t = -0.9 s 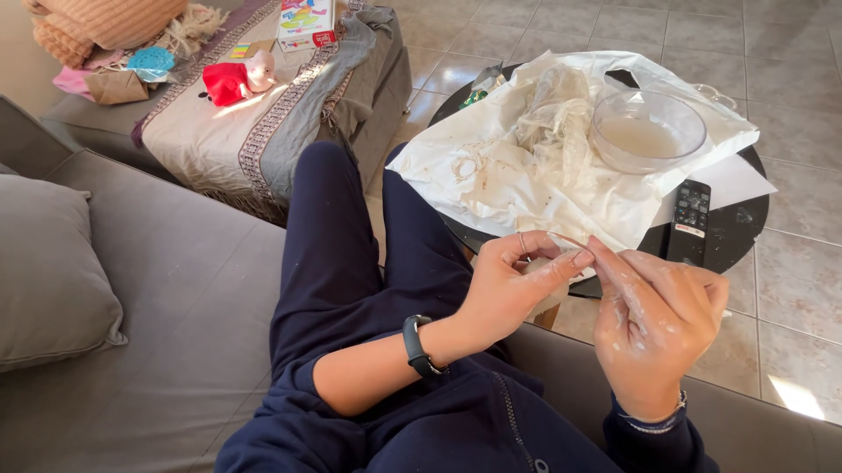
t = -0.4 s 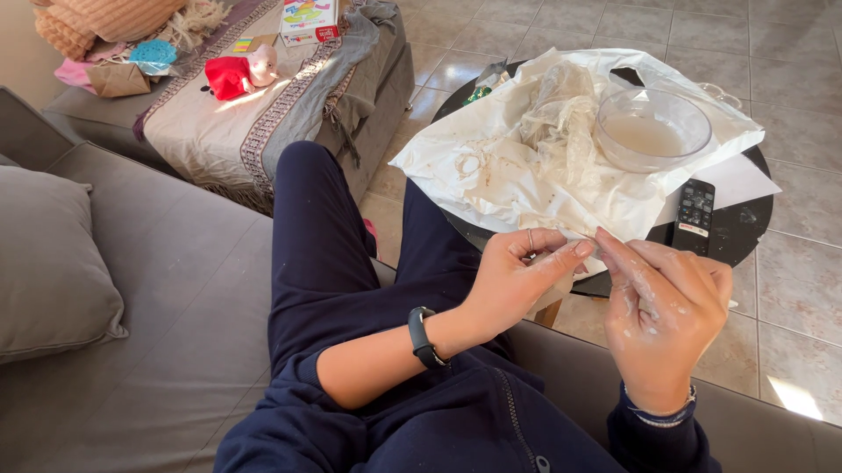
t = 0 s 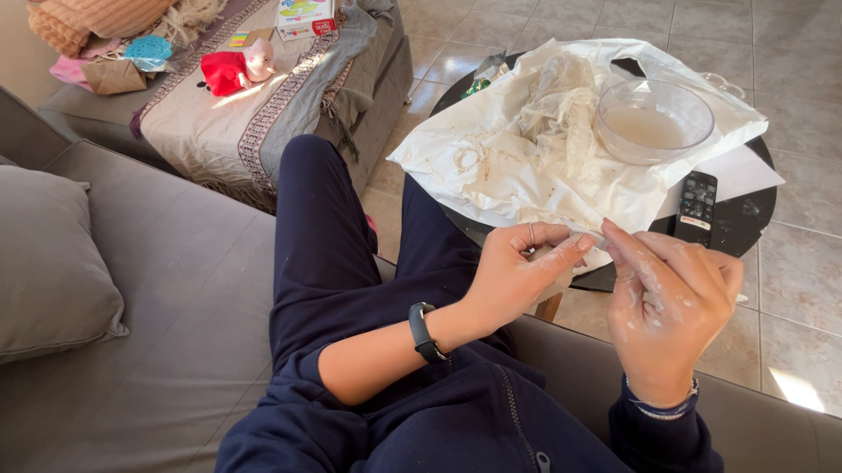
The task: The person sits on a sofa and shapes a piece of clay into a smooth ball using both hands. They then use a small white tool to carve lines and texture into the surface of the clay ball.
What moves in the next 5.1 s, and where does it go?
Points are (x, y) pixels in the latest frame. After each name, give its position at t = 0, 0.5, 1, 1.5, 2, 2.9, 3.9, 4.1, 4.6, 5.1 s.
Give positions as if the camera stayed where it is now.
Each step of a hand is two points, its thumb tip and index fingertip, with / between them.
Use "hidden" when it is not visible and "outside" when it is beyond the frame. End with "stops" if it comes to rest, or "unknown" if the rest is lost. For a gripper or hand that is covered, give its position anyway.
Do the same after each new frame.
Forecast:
beige clay lump: (551, 282) (545, 286) (546, 292) (548, 295) (532, 272) (494, 232) (493, 229) (495, 232) (511, 247) (533, 279)
small white sculpting tool: (599, 239) (641, 245) (650, 247) (674, 260) (607, 241) (573, 249) (592, 228) (573, 240) (596, 234) (582, 262)
left hand: (581, 249)/(589, 249) (576, 238)/(599, 245) (575, 241)/(587, 266) (578, 237)/(595, 271) (536, 209)/(576, 232) (479, 185)/(505, 193) (476, 183)/(508, 187) (488, 189)/(512, 190) (509, 201)/(524, 204) (540, 222)/(561, 229)
right hand: (612, 250)/(607, 230) (657, 252)/(618, 222) (588, 266)/(581, 235) (598, 258)/(597, 238) (598, 250)/(604, 228) (588, 261)/(591, 252) (610, 230)/(599, 211) (589, 244)/(586, 229) (608, 236)/(610, 233) (589, 258)/(603, 255)

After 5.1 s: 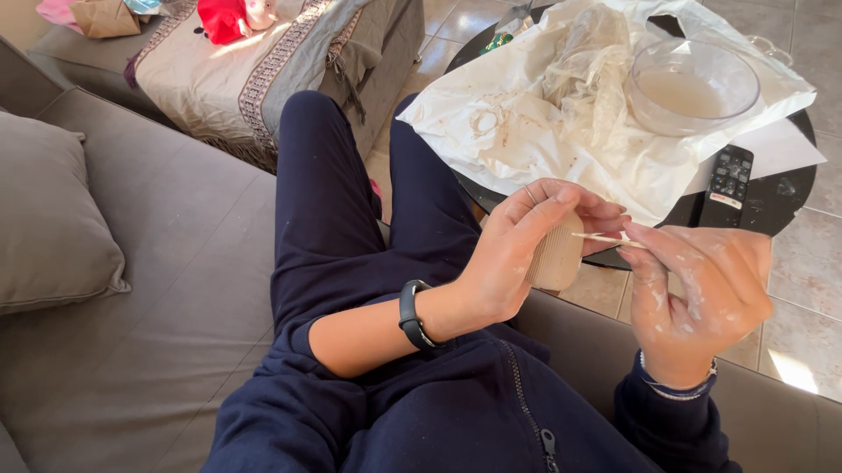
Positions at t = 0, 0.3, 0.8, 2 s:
small white sculpting tool: (610, 239) (602, 238) (584, 242) (566, 255)
left hand: (568, 194)/(589, 202) (562, 192)/(586, 212) (569, 199)/(591, 220) (543, 191)/(557, 215)
right hand: (618, 236)/(634, 233) (649, 245)/(629, 224) (633, 257)/(608, 234) (620, 253)/(586, 241)

